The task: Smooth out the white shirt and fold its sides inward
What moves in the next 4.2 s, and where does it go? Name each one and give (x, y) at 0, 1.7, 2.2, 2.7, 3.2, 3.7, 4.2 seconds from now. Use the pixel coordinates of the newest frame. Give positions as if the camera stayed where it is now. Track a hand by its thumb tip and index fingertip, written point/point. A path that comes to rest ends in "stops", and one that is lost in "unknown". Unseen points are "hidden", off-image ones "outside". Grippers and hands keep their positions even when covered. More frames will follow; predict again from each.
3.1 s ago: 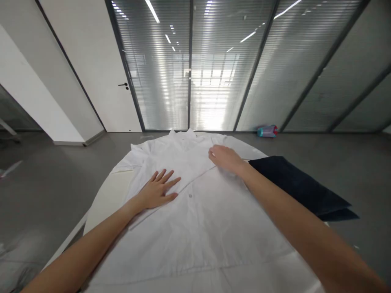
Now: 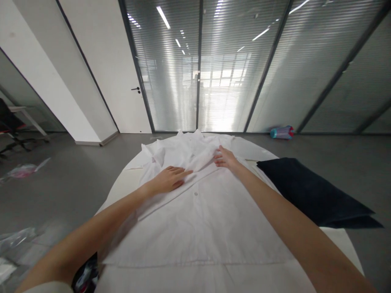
right hand: (219, 145)/(216, 150) (248, 186)/(245, 182) (247, 183)/(247, 172) (246, 183)/(244, 176) stops

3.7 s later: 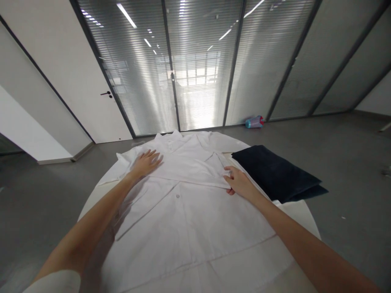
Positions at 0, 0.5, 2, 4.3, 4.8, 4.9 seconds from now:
left hand: (159, 160)/(158, 153) (157, 161)/(153, 153) (155, 158)/(148, 151) (160, 143)/(160, 141) (155, 148)/(161, 147) (156, 146)/(161, 146)
right hand: (224, 175)/(223, 169) (223, 178)/(222, 169) (204, 186)/(206, 171) (182, 131)/(186, 130) (183, 144)/(182, 145) (182, 144)/(182, 144)

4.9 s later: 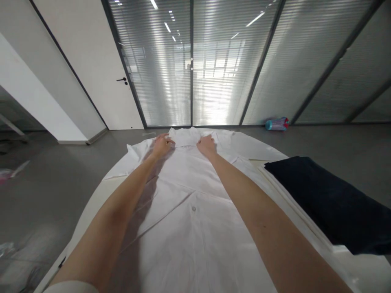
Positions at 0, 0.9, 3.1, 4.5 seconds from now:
white button-up shirt: (194, 207) (194, 206) (196, 214) (188, 207)
left hand: (169, 142)/(174, 142) (177, 147)/(176, 140) outside outside
right hand: (199, 143)/(198, 142) (187, 145)/(196, 138) unknown

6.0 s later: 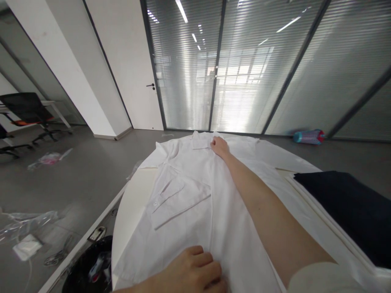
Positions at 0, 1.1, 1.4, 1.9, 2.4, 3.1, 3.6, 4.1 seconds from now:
left hand: (226, 287)/(217, 287) outside/(209, 292) (220, 292)/(206, 292) (246, 275)/(234, 263) (267, 285)/(272, 239) outside outside (191, 133)/(205, 149)
right hand: (213, 143)/(212, 144) (212, 143)/(211, 144) (211, 144)/(211, 145) (216, 132)/(214, 133) (202, 147)/(208, 142) (200, 148)/(208, 141) (201, 149)/(204, 141) (155, 237)/(158, 237)

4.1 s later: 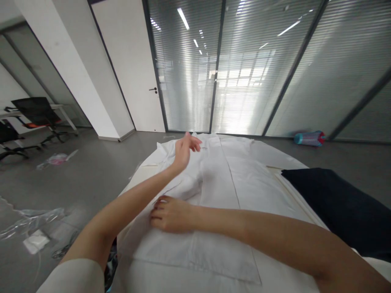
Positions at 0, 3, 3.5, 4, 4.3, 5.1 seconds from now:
white button-up shirt: (192, 198) (197, 198) (201, 197) (202, 195) (199, 196) (202, 197)
left hand: (186, 133)/(199, 147) (186, 133)/(184, 135) (199, 140)/(198, 138) (204, 144)/(200, 142) (203, 152)/(198, 148) (206, 150)/(204, 144)
right hand: (155, 221)/(158, 223) (202, 258)/(213, 252) (213, 255)/(219, 270) (207, 247)/(218, 244) (205, 253)/(213, 244) (218, 261)/(225, 262)

